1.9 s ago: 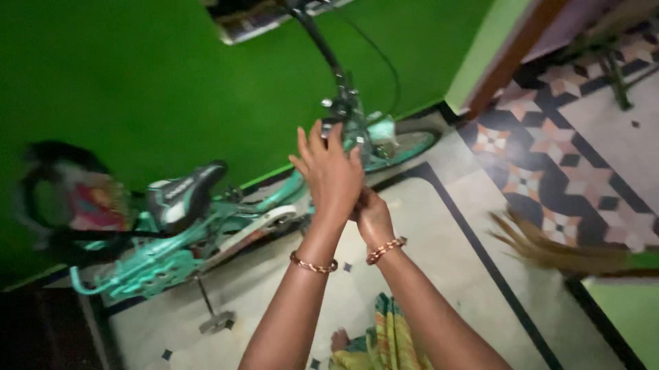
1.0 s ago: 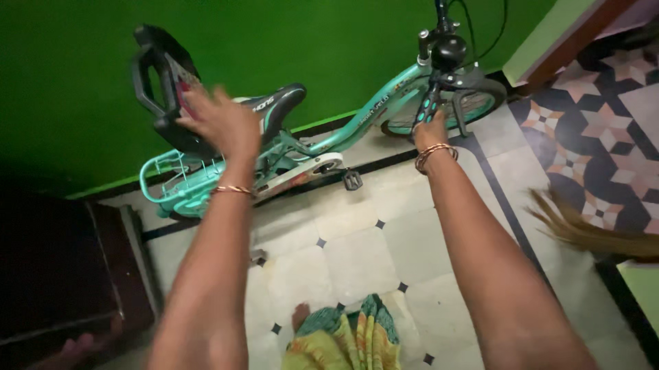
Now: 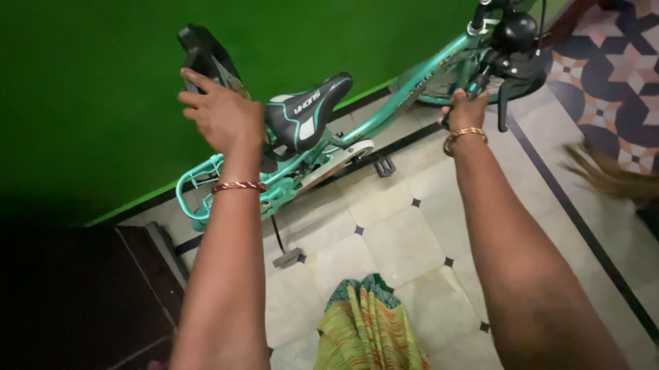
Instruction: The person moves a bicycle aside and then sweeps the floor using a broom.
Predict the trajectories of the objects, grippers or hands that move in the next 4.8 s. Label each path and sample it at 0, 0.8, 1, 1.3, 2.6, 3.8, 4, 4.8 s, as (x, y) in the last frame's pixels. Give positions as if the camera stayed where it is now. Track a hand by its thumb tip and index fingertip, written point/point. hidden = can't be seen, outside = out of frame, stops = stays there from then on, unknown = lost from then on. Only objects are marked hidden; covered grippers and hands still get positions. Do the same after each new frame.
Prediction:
teal children's bicycle: (345, 140) (366, 171) (371, 173) (363, 186) (361, 255) outside outside outside
left hand: (244, 105)/(179, 75) (241, 119)/(174, 88) (247, 127)/(182, 96) (332, 165)/(315, 136) (326, 244)/(339, 216) outside outside outside
right hand: (456, 93)/(467, 90) (474, 179)/(483, 181) (470, 190)/(482, 190) (464, 169)/(474, 169) (460, 365)/outside outside outside outside

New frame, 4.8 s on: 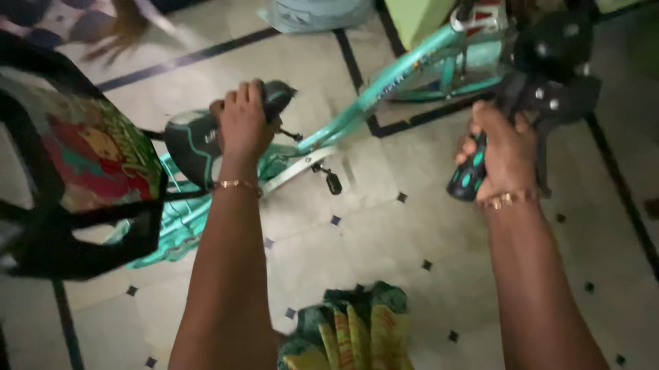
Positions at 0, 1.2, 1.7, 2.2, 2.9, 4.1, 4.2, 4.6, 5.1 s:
teal children's bicycle: (314, 142) (442, 106) (413, 108) (378, 93) stops
grass broom with green handle: (124, 26) (124, 26) (124, 26) (124, 26) (124, 26) (124, 26) (124, 26) (124, 26) outside
left hand: (278, 123)/(262, 85) (410, 94)/(417, 64) (403, 127)/(409, 95) (399, 132)/(383, 89) (57, 274)/outside outside outside outside outside
right hand: (482, 112)/(484, 114) (603, 84)/(601, 87) (524, 91)/(555, 85) (425, 110)/(465, 68) (86, 241)/(67, 216) outside outside outside outside

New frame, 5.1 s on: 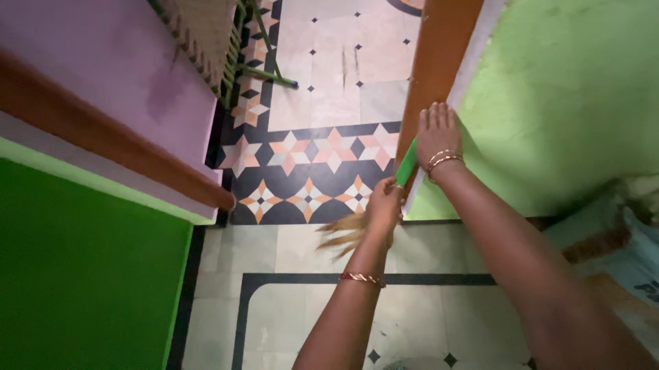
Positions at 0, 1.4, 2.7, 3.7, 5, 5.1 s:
grass broom with green handle: (402, 180) (353, 293) outside outside outside outside
left hand: (400, 188)/(396, 182) outside outside outside outside outside
right hand: (422, 128)/(427, 107) outside outside outside outside outside

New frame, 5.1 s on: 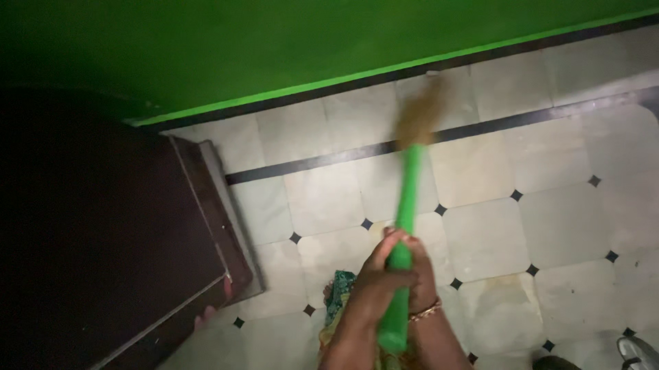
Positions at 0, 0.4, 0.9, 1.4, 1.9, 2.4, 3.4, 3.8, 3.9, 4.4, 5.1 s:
grass broom with green handle: (411, 185) (472, 227) (401, 193) (528, 133) (627, 138) outside (565, 125) (621, 95) (637, 96) outside outside
small white piece: (432, 73) (432, 73) (432, 73) (432, 73) (432, 73) (432, 73) (498, 104) (522, 115) (551, 110) outside outside
left hand: (418, 283)/(407, 239) (485, 283)/(472, 257) (455, 259)/(417, 234) (537, 224)/(527, 198) (653, 193)/(633, 178) (598, 126)/(588, 123) (485, 90)/(491, 81) (510, 115)/(508, 119) (533, 110)/(533, 113) outside outside
right hand: (408, 237)/(390, 236) (468, 263)/(457, 261) (463, 240)/(446, 235) (517, 202)/(492, 193) (606, 179)/(582, 178) (637, 146)/(626, 145) (516, 137)/(515, 140) (541, 132)/(536, 138) (553, 135)/(549, 141) (639, 87)/(626, 88) outside

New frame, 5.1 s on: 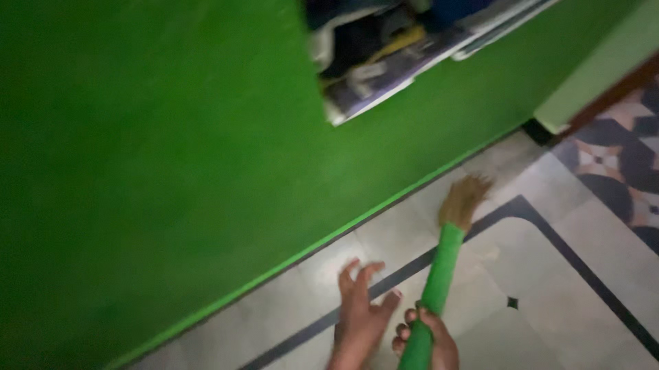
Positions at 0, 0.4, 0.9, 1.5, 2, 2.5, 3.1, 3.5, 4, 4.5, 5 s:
grass broom with green handle: (446, 257) (352, 296) outside outside outside outside outside outside outside outside outside
left hand: (396, 291)/(386, 270) outside outside outside outside outside outside outside outside outside outside
right hand: (424, 306)/(414, 300) outside/(343, 363) outside outside outside outside outside outside outside outside outside

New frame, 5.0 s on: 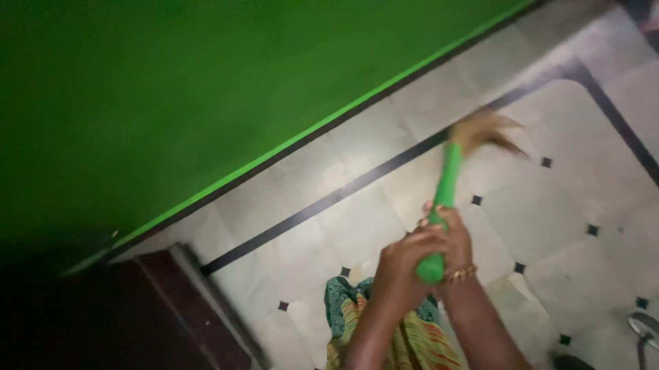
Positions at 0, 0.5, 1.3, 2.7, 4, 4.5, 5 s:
grass broom with green handle: (449, 175) (554, 200) (518, 68) outside outside outside outside
left hand: (438, 266)/(451, 254) (569, 280)/(587, 272) (520, 134)/(536, 126) (624, 38)/(647, 30) outside outside outside
right hand: (436, 206)/(425, 209) (535, 243)/(524, 236) (498, 113)/(489, 112) (628, 11)/(620, 13) outside outside outside/(649, 2)

